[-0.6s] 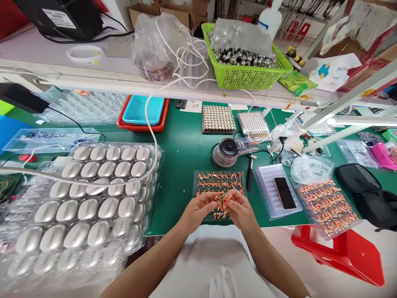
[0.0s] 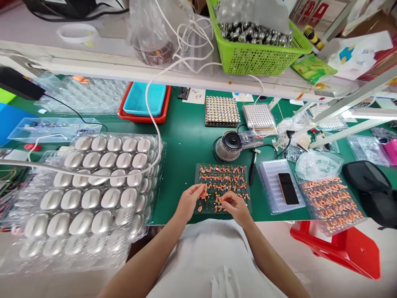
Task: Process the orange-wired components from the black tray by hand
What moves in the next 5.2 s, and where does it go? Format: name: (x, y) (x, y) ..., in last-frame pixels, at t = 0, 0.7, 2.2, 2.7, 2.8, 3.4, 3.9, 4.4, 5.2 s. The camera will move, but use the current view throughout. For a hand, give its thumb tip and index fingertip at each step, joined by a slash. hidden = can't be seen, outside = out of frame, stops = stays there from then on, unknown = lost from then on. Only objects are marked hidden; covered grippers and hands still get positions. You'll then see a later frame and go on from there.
orange-wired component: (204, 193) (203, 196) (200, 183) (199, 180) (205, 177) (224, 190) (220, 193) (218, 191) (219, 188)
left hand: (204, 186)/(207, 186) (201, 192)/(205, 190) (201, 183)/(202, 187) (198, 176)/(201, 176) (203, 175)/(205, 173) (223, 190)/(224, 187) (219, 189)/(218, 186) (217, 190)/(221, 187) (218, 192)/(222, 187)
right hand: (222, 202)/(221, 202) (215, 201)/(211, 200) (225, 130)/(223, 130) (222, 153)/(222, 156) (223, 173)/(222, 171) (227, 191)/(231, 178) (224, 196)/(224, 196) (222, 190)/(222, 193) (222, 187)/(223, 190)

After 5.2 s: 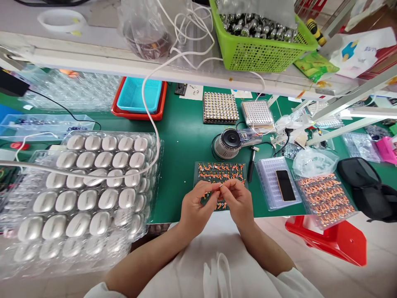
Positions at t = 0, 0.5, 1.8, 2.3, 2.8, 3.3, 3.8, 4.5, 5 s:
orange-wired component: (220, 189) (220, 189) (217, 195) (215, 197) (214, 207) (207, 201) (205, 202) hidden hidden
left hand: (219, 193)/(223, 187) (219, 194)/(219, 187) (214, 196)/(215, 194) (214, 196)/(213, 200) (215, 208)/(213, 207) (205, 200)/(207, 202) (206, 202)/(204, 206) (207, 196)/(210, 190) (220, 198)/(220, 192)
right hand: (223, 187)/(223, 190) (221, 186)/(224, 178) (221, 196)/(218, 194) (220, 200)/(216, 196) (216, 208)/(217, 201) (208, 200)/(209, 199) (209, 210)/(206, 209) (221, 197)/(218, 196) (225, 189)/(221, 188)

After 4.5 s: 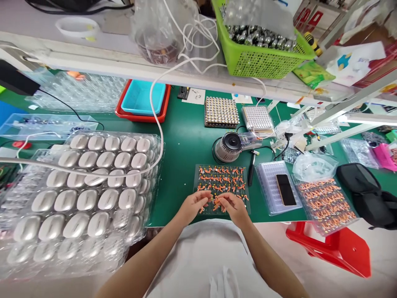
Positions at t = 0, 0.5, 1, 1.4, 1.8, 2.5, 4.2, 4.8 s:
orange-wired component: (215, 199) (221, 194) (222, 196) (217, 201) (207, 201) (208, 203) (212, 179) (201, 178)
left hand: (208, 198)/(211, 192) (222, 199)/(221, 194) (219, 199)/(217, 195) (221, 201)/(220, 198) (211, 209)/(211, 208) (213, 207)/(212, 201) (212, 176)/(210, 179) (201, 172)/(202, 175)
right hand: (222, 199)/(219, 199) (227, 191)/(223, 190) (229, 193)/(225, 192) (224, 198)/(220, 198) (235, 196)/(232, 195) (234, 198)/(230, 198) (232, 133)/(231, 130) (222, 127)/(222, 126)

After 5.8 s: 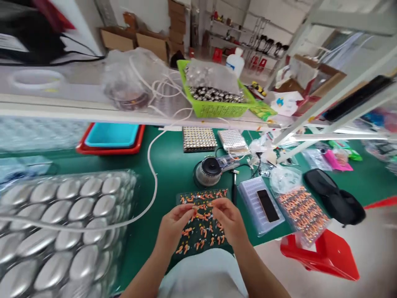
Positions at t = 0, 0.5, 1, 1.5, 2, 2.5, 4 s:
orange-wired component: (196, 211) (207, 234) (211, 238) (210, 235) (213, 229) (215, 228) (209, 229)
left hand: (193, 211)/(193, 208) (204, 237)/(206, 232) (208, 244)/(212, 238) (207, 241)/(210, 235) (210, 239)/(211, 232) (217, 237)/(213, 226) (207, 235)/(207, 232)
right hand: (212, 209)/(211, 203) (211, 237)/(210, 238) (214, 238)/(213, 241) (213, 235)/(212, 239) (212, 227)/(212, 231) (217, 226)/(219, 213) (214, 229)/(213, 231)

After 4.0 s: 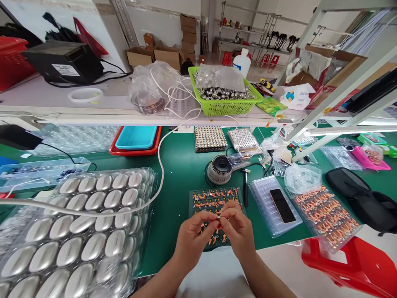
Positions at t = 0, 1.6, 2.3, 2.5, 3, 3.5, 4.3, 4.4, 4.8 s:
orange-wired component: hidden hidden (227, 222) (232, 216) (221, 214) (223, 207) (217, 207) (217, 209) (214, 212)
left hand: (216, 222)/(216, 220) (199, 225)/(199, 228) (209, 237)/(208, 236) (212, 231)/(212, 231) (222, 220)/(220, 213) unknown
right hand: (222, 217)/(222, 219) (211, 245)/(209, 245) (230, 220)/(226, 221) (236, 216)/(234, 218) (227, 213)/(224, 211) (229, 205)/(227, 203) (225, 203)/(221, 203) (224, 209)/(220, 207) (217, 226)/(210, 223)

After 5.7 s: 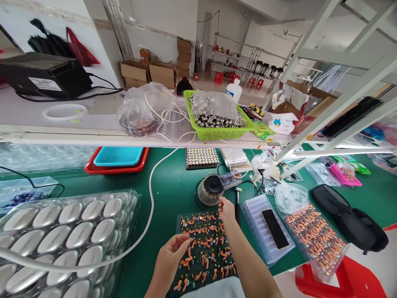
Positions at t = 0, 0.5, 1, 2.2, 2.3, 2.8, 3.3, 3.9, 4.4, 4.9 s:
orange-wired component: (189, 240) (202, 239) (209, 253) (210, 253) (209, 251) (208, 256) (210, 257) (208, 259) (209, 275) (208, 271)
left hand: (193, 238)/(190, 238) (204, 235)/(202, 233) (208, 247)/(209, 241) (205, 253)/(209, 246) (206, 253)/(209, 246) (206, 249)/(206, 247) (207, 253)/(202, 255) (209, 256)/(208, 255) (212, 279)/(209, 273) (196, 261)/(194, 265)
right hand: (220, 194)/(222, 201) (216, 232)/(217, 234) (212, 247)/(215, 251) (209, 245)/(214, 248) (209, 244)/(214, 248) (212, 249)/(213, 236) (215, 249)/(213, 251) (213, 256)/(210, 255) (210, 282)/(206, 245) (209, 269)/(211, 271)

